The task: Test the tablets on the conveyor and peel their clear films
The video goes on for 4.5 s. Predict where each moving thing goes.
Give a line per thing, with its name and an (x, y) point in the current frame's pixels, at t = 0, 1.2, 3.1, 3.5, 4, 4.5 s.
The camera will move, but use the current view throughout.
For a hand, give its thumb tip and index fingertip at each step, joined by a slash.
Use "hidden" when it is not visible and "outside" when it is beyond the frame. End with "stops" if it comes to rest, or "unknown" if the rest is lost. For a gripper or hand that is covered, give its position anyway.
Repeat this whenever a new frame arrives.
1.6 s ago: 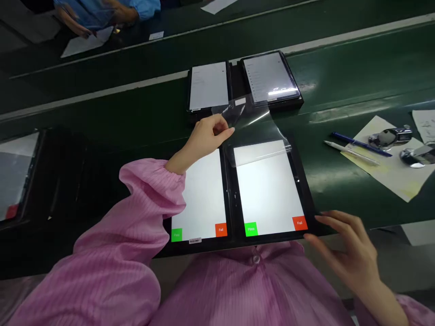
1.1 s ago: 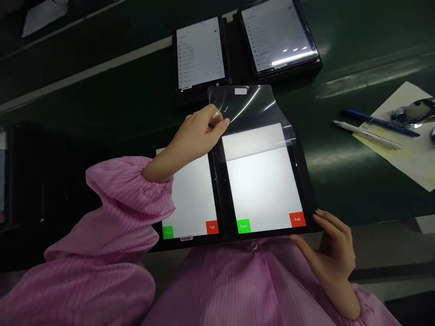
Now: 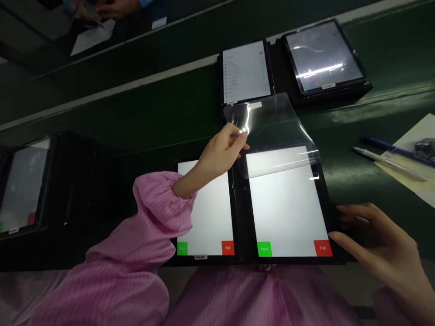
clear screen film: (273, 134) (290, 271) (276, 207) stops
clear screen film: (207, 213) (207, 213) (152, 226) (164, 217) (164, 211) (195, 188)
left hand: (245, 133)/(241, 140) (220, 153)/(221, 154) (98, 209)/(100, 217) (122, 194)/(122, 200) (129, 178)/(136, 181) (172, 166)/(181, 153)
right hand: (330, 229)/(334, 212) outside/(315, 299) (204, 231)/(193, 234) (208, 159)/(210, 158) (185, 209)/(162, 215) (196, 177)/(193, 183)

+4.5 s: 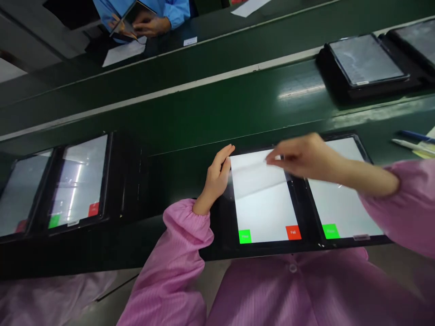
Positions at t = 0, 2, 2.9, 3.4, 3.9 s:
clear screen film: (257, 177) (255, 156) (253, 175) (261, 197) (258, 199)
right hand: (272, 161)/(266, 168) (286, 150)/(283, 151) (296, 179)/(285, 177) (319, 221)/(294, 214) (380, 234)/(365, 221)

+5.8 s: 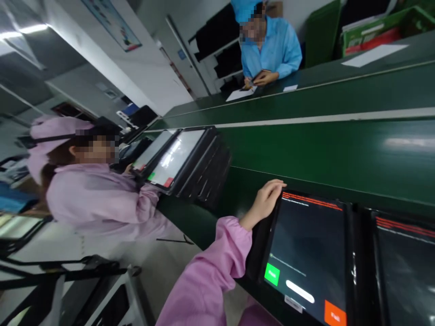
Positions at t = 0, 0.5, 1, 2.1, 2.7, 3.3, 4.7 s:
black tray with two tablets: (364, 267) (364, 267) (364, 267) (364, 267) (364, 267) (364, 267) (390, 297)
left hand: (279, 183)/(286, 187) (278, 187)/(286, 193) (278, 188)/(285, 193) (261, 264)/(257, 238) (288, 212)/(291, 208) (289, 211)/(295, 207) (290, 200)/(282, 181)

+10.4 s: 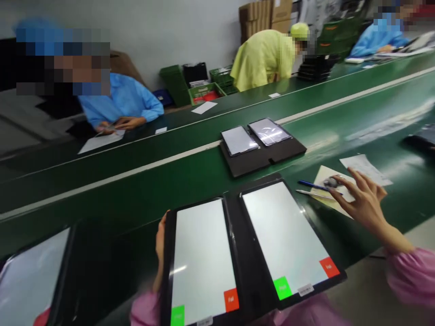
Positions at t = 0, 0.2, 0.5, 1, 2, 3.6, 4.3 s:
black tray with two tablets: hidden (245, 252) (232, 244) stops
clear screen film: (287, 235) (287, 235) (287, 235) (287, 235) (287, 235) (243, 234) (242, 167)
right hand: (326, 188)/(326, 178) (309, 202)/(294, 191) (287, 197)/(275, 191) (310, 272)/(308, 234) (252, 177)/(249, 177) (306, 279)/(292, 277) (251, 156)/(256, 158)

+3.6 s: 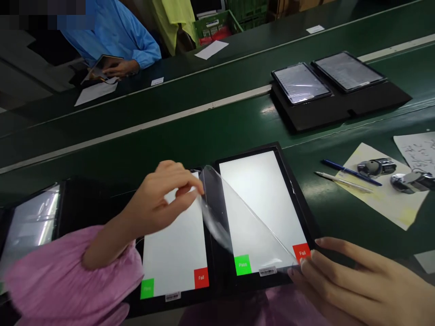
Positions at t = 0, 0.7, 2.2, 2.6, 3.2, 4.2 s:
clear screen film: (238, 222) (251, 136) (256, 140) (247, 135) (258, 121) (256, 147)
left hand: (190, 182)/(198, 192) (242, 299)/(225, 265) unknown
right hand: (317, 312)/(294, 295) (265, 119)/(272, 124) (271, 117)/(278, 124) (266, 101)/(273, 110) (285, 111)/(293, 115) (303, 168)/(300, 180)

